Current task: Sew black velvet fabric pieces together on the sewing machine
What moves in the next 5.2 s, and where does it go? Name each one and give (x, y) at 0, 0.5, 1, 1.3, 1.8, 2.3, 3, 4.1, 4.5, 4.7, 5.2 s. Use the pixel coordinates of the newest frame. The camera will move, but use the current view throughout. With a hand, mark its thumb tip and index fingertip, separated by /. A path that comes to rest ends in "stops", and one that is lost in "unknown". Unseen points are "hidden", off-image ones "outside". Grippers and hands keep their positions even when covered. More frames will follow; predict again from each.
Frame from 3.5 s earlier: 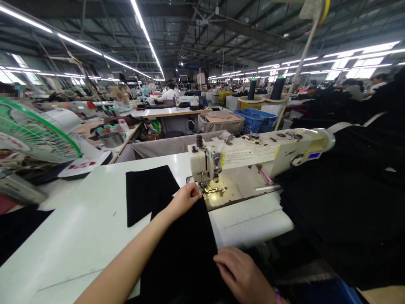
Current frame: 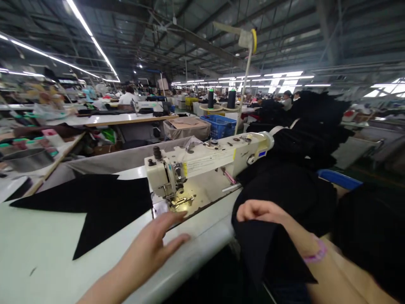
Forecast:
black velvet fabric piece: (271, 258) (185, 257) (198, 259) (192, 270) (82, 267) (174, 288) (175, 265) (162, 282) (162, 280) (156, 281) (168, 268)
left hand: (183, 239)/(183, 217) (169, 230)/(172, 204) (163, 271)/(179, 216) (175, 242)/(178, 229) unknown
right hand: (250, 216)/(254, 222) (194, 237)/(186, 225) (204, 233)/(189, 209) (209, 225)/(186, 201) (269, 193)/(256, 190) (214, 248)/(214, 259) (199, 214)/(202, 214) (202, 221)/(206, 215) (202, 218)/(206, 214) (201, 215)/(202, 214) (200, 210)/(203, 211)

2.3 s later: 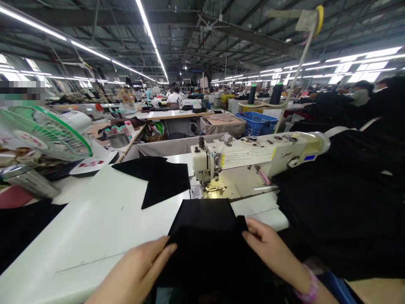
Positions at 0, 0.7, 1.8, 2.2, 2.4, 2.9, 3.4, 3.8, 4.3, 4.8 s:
black velvet fabric piece: (206, 249) (207, 234) (199, 240) (199, 238) (196, 236) (204, 231) (171, 231) (182, 240) (184, 230) (180, 216)
right hand: (242, 231)/(241, 241) (230, 200)/(232, 202) (234, 205)/(237, 202) (234, 203)/(236, 201) (234, 199)/(234, 200) (234, 195)/(236, 197) (218, 250)/(215, 247) (224, 255)/(214, 258) (222, 242)/(212, 244) (223, 245)/(211, 243)

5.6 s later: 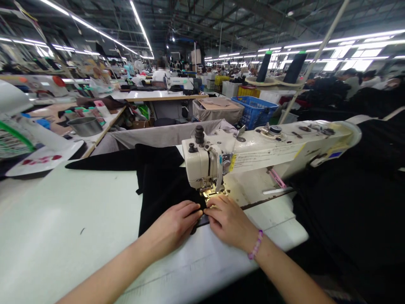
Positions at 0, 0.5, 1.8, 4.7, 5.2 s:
black velvet fabric piece: (166, 196) (163, 179) (144, 174) (104, 178) (104, 178)
left hand: (196, 221)/(206, 217) (191, 196)/(196, 192) (164, 188)/(169, 186) outside/(153, 262) unknown
right hand: (210, 216)/(203, 216) (212, 221)/(203, 216) (181, 242)/(171, 228) unknown

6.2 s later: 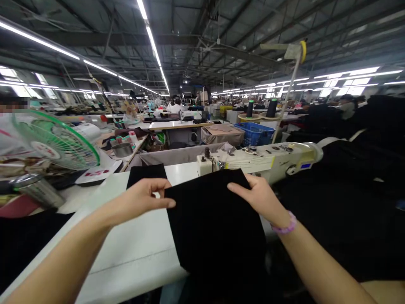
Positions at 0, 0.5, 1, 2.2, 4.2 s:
black velvet fabric piece: (216, 232) (199, 221) (200, 257) (211, 241) (198, 238)
right hand: (226, 185)/(227, 188) (281, 212)/(268, 209) (234, 247)/(231, 252) (241, 210)/(241, 210) (231, 210)/(236, 208)

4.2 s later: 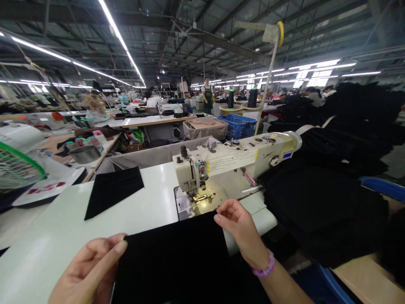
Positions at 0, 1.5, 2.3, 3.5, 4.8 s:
black velvet fabric piece: (174, 266) (172, 244) (168, 202) (144, 198) hidden
right hand: (215, 220)/(221, 216) (217, 259)/(205, 262) (203, 224)/(196, 224) (295, 206)/(300, 206) (242, 195)/(235, 195)

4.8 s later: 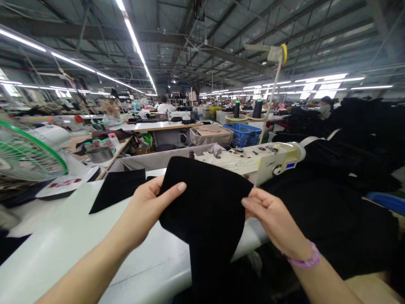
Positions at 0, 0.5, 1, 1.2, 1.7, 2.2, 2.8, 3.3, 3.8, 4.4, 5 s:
black velvet fabric piece: (208, 220) (187, 209) (196, 267) (193, 257) (194, 253) (199, 257) (199, 249) (195, 241) (186, 242) (182, 238) (184, 236)
right hand: (243, 197)/(237, 197) (300, 198)/(299, 196) (232, 250)/(241, 264) (214, 218)/(216, 221) (210, 215)/(213, 219) (233, 219)/(234, 215) (234, 213)/(236, 208) (229, 207)/(232, 205) (221, 206)/(224, 204) (220, 206)/(221, 205) (219, 203)/(223, 204)

